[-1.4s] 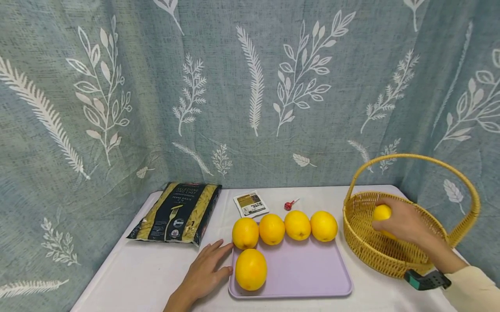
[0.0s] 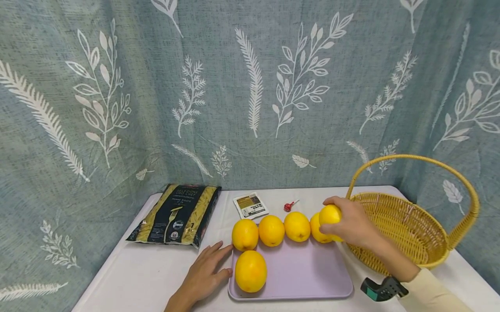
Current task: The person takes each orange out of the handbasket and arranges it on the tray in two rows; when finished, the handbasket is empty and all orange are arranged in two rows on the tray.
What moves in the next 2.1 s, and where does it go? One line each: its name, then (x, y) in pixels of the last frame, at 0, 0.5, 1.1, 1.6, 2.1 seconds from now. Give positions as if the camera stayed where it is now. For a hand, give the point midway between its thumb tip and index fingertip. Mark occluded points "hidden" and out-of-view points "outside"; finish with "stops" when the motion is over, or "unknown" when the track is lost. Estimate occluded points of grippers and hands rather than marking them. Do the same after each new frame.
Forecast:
yellow-orange orange: (331, 222) (312, 235) (299, 252) (295, 259) (286, 265)
right hand: (310, 214) (290, 225) (276, 241) (272, 249) (265, 252)

